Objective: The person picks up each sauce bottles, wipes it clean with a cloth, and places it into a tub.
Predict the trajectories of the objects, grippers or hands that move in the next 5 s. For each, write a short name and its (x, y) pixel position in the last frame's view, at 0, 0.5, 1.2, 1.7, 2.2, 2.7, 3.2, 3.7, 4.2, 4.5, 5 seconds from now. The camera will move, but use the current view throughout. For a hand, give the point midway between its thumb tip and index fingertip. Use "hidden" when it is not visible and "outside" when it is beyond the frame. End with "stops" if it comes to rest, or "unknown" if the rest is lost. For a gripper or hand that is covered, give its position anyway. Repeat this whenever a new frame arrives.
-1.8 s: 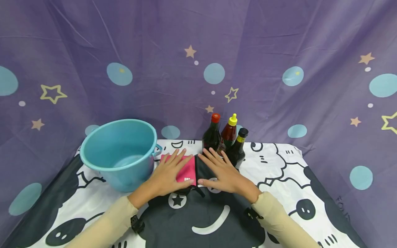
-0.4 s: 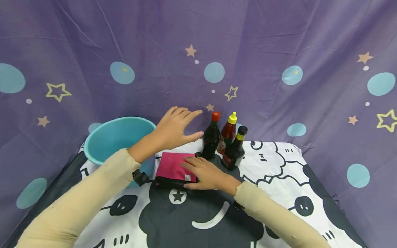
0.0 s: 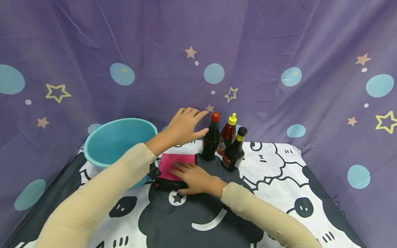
dark sauce bottle with red cap: (211, 138) (211, 138) (211, 138) (211, 138) (211, 139) (211, 139) (212, 138) (209, 137) (202, 132) (197, 137) (190, 153)
pink cloth with black trim: (176, 169) (177, 168) (183, 167) (186, 163) (188, 167) (187, 170) (199, 156) (210, 158) (212, 158) (212, 157) (221, 145)
left hand: (203, 121) (210, 117) (215, 118) (216, 120) (216, 121) (216, 121) (215, 121) (211, 118) (203, 108) (198, 117) (193, 130)
right hand: (169, 182) (171, 179) (183, 179) (190, 172) (191, 177) (183, 181) (194, 167) (204, 166) (214, 159) (219, 157) (231, 144)

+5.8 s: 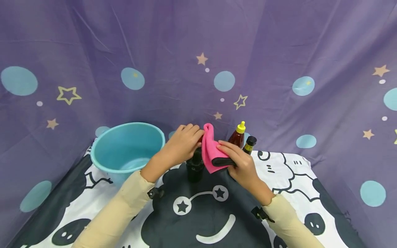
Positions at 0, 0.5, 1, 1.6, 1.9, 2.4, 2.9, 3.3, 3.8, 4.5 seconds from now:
pink cloth with black trim: (214, 152) (209, 153) (206, 154) (210, 152) (208, 155) (210, 151) (212, 153) (212, 157) (214, 162) (213, 169)
right hand: (220, 152) (203, 155) (199, 140) (205, 143) (204, 149) (202, 164) (201, 167) (200, 171) (200, 176) (199, 180)

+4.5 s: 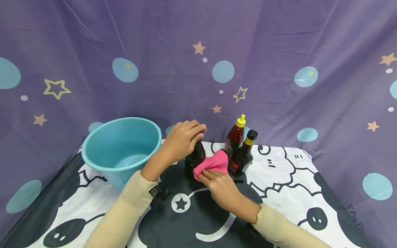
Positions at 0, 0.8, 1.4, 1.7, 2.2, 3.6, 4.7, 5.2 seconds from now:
pink cloth with black trim: (213, 165) (212, 170) (210, 171) (218, 166) (217, 141) (210, 141) (210, 148) (205, 151)
right hand: (197, 177) (200, 186) (206, 176) (217, 157) (218, 133) (204, 143) (202, 153) (200, 158)

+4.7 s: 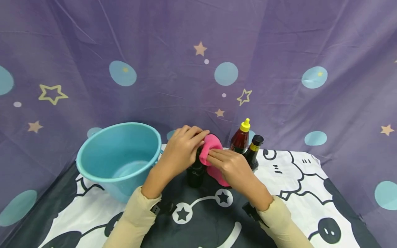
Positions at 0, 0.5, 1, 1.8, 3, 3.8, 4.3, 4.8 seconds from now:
pink cloth with black trim: (213, 154) (207, 158) (209, 154) (211, 156) (217, 169) (220, 175) (228, 157) (218, 147)
right hand: (204, 159) (202, 165) (204, 168) (203, 174) (206, 185) (216, 172) (229, 147) (217, 137)

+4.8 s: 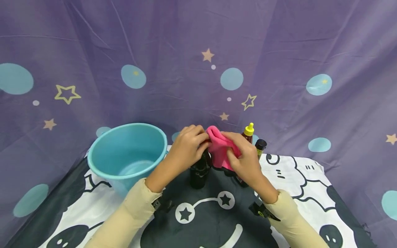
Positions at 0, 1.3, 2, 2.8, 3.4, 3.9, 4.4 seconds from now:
pink cloth with black trim: (222, 149) (212, 150) (211, 152) (213, 154) (214, 160) (215, 162) (215, 166)
right hand: (222, 140) (206, 159) (202, 166) (200, 167) (200, 173) (199, 177) (200, 180)

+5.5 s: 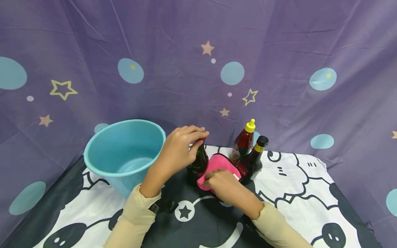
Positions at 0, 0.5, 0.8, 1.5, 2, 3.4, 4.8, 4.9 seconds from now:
pink cloth with black trim: (218, 170) (216, 173) (223, 173) (217, 152) (217, 152) (209, 160) (213, 172) (213, 172)
right hand: (204, 186) (208, 182) (220, 162) (208, 144) (212, 138) (199, 161) (203, 172) (203, 173)

